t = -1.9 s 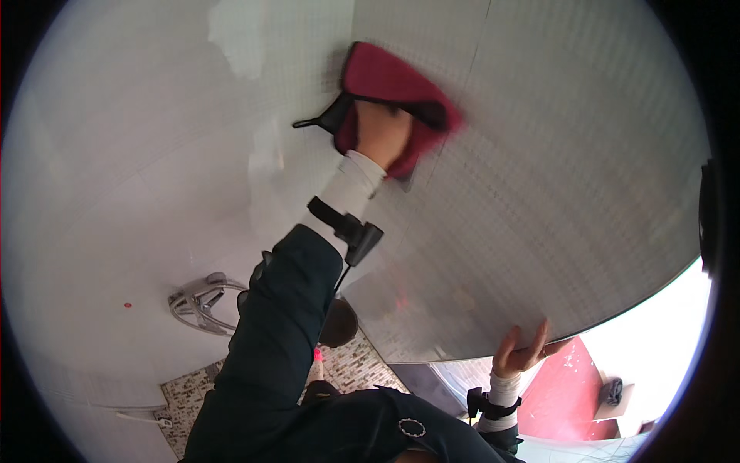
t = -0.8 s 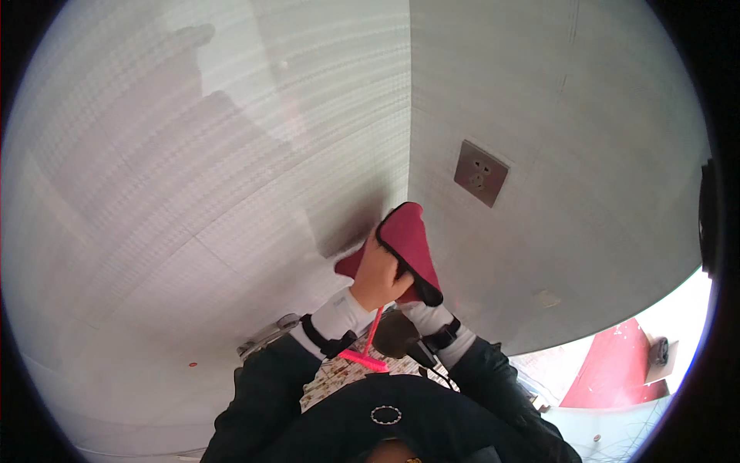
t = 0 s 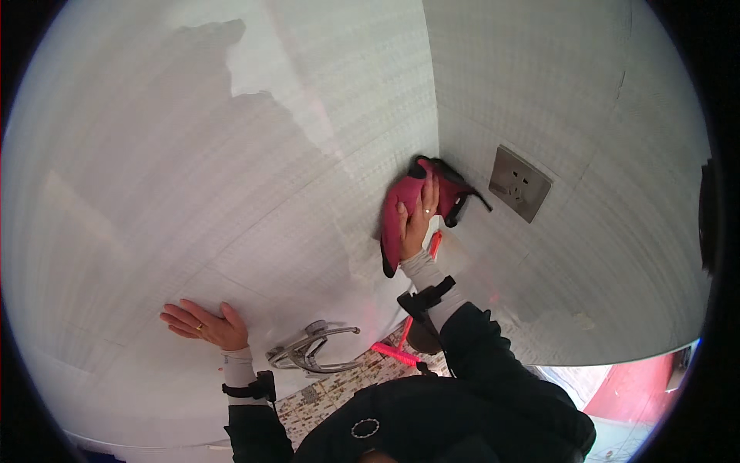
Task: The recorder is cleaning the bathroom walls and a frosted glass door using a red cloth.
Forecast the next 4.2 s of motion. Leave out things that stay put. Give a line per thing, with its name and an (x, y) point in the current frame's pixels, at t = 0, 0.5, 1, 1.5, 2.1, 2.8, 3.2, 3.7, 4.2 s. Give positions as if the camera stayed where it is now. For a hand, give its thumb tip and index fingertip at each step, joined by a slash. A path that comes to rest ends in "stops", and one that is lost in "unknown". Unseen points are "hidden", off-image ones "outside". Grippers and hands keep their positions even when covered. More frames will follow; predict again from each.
red cleaning cloth with black trim: (419, 205) (262, 185) (322, 84) (76, 198) (439, 205) (316, 255) (378, 244) (388, 181) (353, 302)
left hand: (223, 303)/(179, 301) (224, 298)/(182, 295) (224, 311)/(190, 303) (229, 306)/(199, 293) (227, 313)/(192, 302) (217, 312)/(186, 300) (222, 314)/(189, 301) (224, 318)/(195, 298) (232, 319)/(203, 297)
right hand: (397, 203)/(418, 181) (240, 256)/(214, 243) (267, 87)/(302, 24) (69, 243)/(53, 197) (420, 192)/(440, 176) (301, 287)/(287, 256) (356, 237)/(389, 218) (374, 180)/(395, 159) (357, 289)/(357, 280)

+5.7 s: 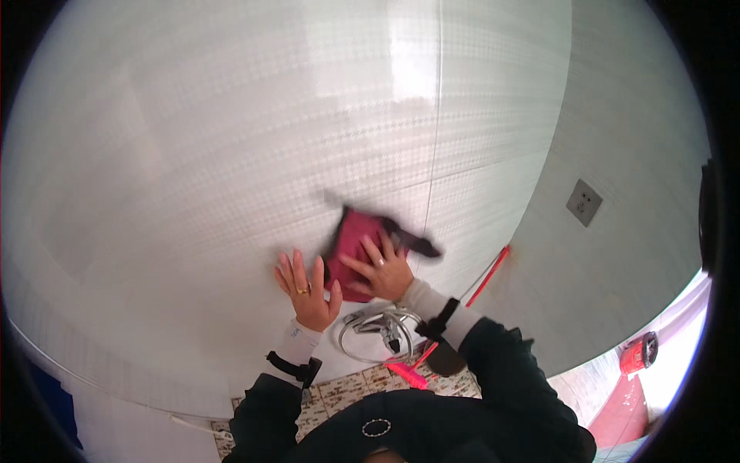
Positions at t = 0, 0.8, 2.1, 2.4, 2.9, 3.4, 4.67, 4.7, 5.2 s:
red cleaning cloth with black trim: (368, 249) (388, 235) (348, 52) (267, 52) (354, 247) (182, 220) (266, 329) (258, 325) (233, 220)
left hand: (334, 281)/(317, 257) (339, 281)/(321, 256) (405, 68)/(375, 35) (306, 55)/(273, 11) (386, 242)/(364, 227) (197, 174)/(146, 177) (278, 314)/(264, 316) (271, 313)/(251, 318) (262, 226)/(218, 203)
right hand: (350, 292)/(345, 254) (361, 256)/(372, 218) unknown

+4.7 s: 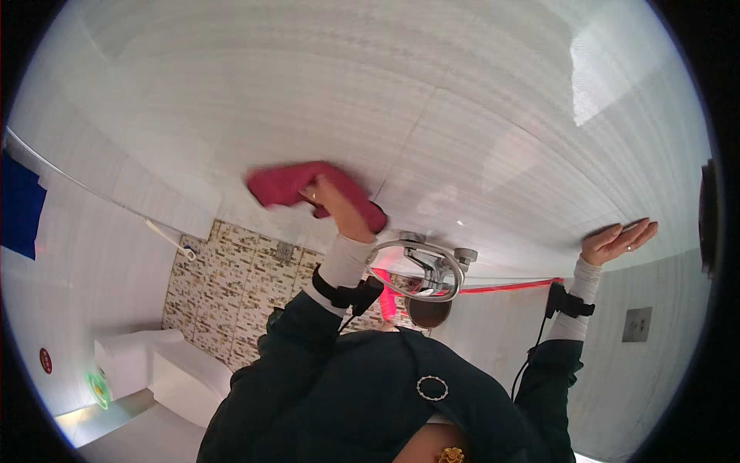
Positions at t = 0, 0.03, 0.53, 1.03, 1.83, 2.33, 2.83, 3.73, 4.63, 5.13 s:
red cleaning cloth with black trim: (314, 189) (310, 180) (421, 42) (505, 164) (352, 164) (195, 163) (422, 86) outside (89, 44) (118, 86)
left hand: (341, 180)/(321, 172) (334, 175)/(305, 167) (451, 83)/(417, 2) (427, 115)/(485, 117) (378, 199)/(372, 168) (214, 138)/(189, 141) (460, 136)/(459, 66) (577, 56)/outside (93, 33)/(78, 25) (142, 65)/(124, 73)
right hand: (618, 224)/(647, 215) (618, 223)/(646, 214) (618, 224)/(646, 216) (617, 220)/(643, 212) (523, 189)/(553, 169) (504, 187)/(537, 161) (494, 186)/(522, 160) (498, 181)/(520, 154) (366, 125)/(402, 86) (355, 121)/(392, 83)

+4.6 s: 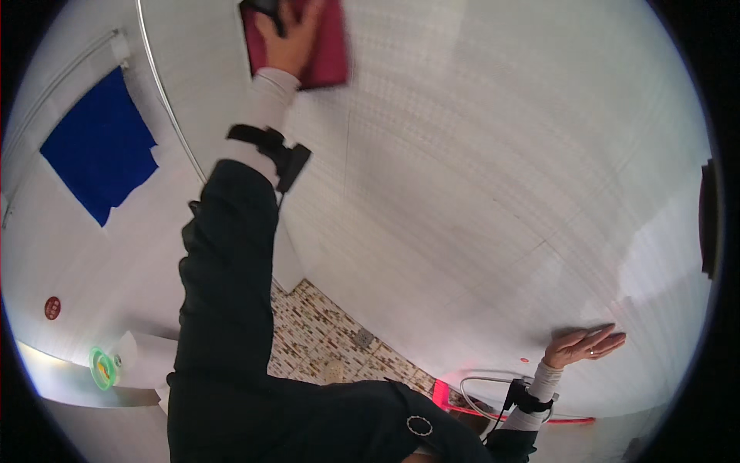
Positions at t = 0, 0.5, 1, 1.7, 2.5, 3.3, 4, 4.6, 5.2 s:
red cleaning cloth with black trim: (296, 41) (348, 140) (522, 259) (497, 328) (488, 363) (433, 282) (322, 250) (459, 253) (280, 149)
left hand: (304, 30)/(293, 3) (399, 144)/(357, 127) (520, 255)/(509, 215) (499, 335)/(505, 315) (478, 355)/(465, 335) (439, 279)/(424, 254) (340, 247)/(331, 237) (454, 279)/(471, 256) (311, 182)/(300, 168)
right hand: (586, 332)/(615, 322) (586, 331)/(616, 325) (578, 329)/(610, 318) (574, 325)/(604, 310) (576, 326)/(606, 312) (577, 331)/(606, 316) (584, 335)/(612, 325) (582, 332)/(611, 322) (582, 338)/(610, 328)

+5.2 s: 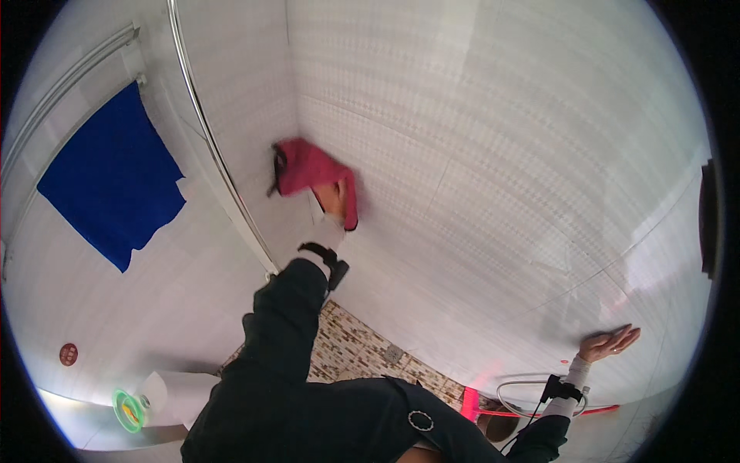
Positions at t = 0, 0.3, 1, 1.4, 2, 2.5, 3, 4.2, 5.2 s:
red cleaning cloth with black trim: (314, 177) (312, 127) (427, 139) (304, 9) (628, 186) (510, 197) (450, 204) (275, 264) (302, 235)
left hand: (351, 212)/(337, 197) (340, 118)/(334, 135) (453, 171)/(448, 110) outside (633, 243)/(646, 203) (507, 229)/(515, 173) (468, 204)/(469, 172) (255, 261)/(249, 242) (254, 278)/(250, 278)
right hand: (611, 334)/(632, 323) (610, 331)/(630, 320) (608, 327)/(628, 314) (605, 329)/(626, 319) (603, 329)/(622, 315) (603, 328)/(620, 314) (539, 315)/(548, 301) (310, 254)/(315, 243) (296, 239)/(307, 228)

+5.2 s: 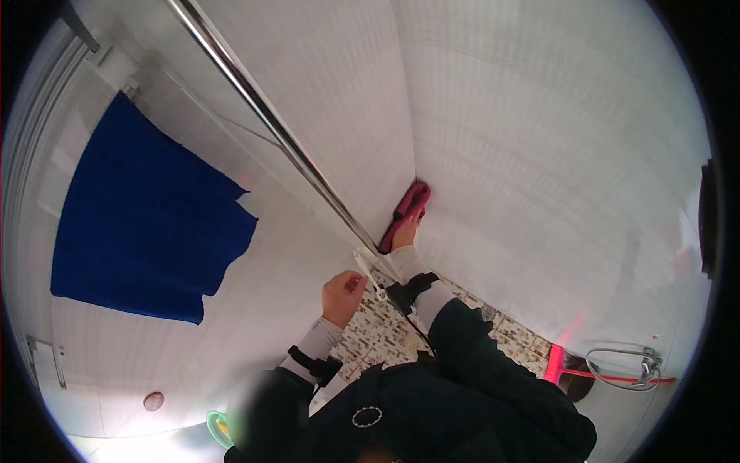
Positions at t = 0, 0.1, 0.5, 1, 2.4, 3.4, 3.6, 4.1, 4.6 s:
red cleaning cloth with black trim: (406, 212) (397, 195) (328, 160) outside (377, 225) (368, 290) (327, 289) (211, 281) (94, 258)
blue towel: (148, 220) (148, 220) (148, 220) (148, 220) (148, 220) (143, 233) (145, 227) (166, 244) (149, 256)
left hand: (367, 279)/(361, 279) (361, 275)/(355, 276) (358, 271)/(351, 259) (353, 228)/(301, 196) (359, 296)/(310, 269) (146, 293)/(123, 285) (158, 286)/(151, 269) (179, 349)/(183, 311) (179, 363)/(179, 336)
right hand: (400, 217)/(410, 202) (392, 196)/(409, 179) (284, 195)/(338, 106) (188, 35)/outside (355, 254)/(371, 218) (376, 269)/(372, 264) (329, 272)/(323, 265) (169, 256)/(164, 214) (123, 310)/(95, 294)

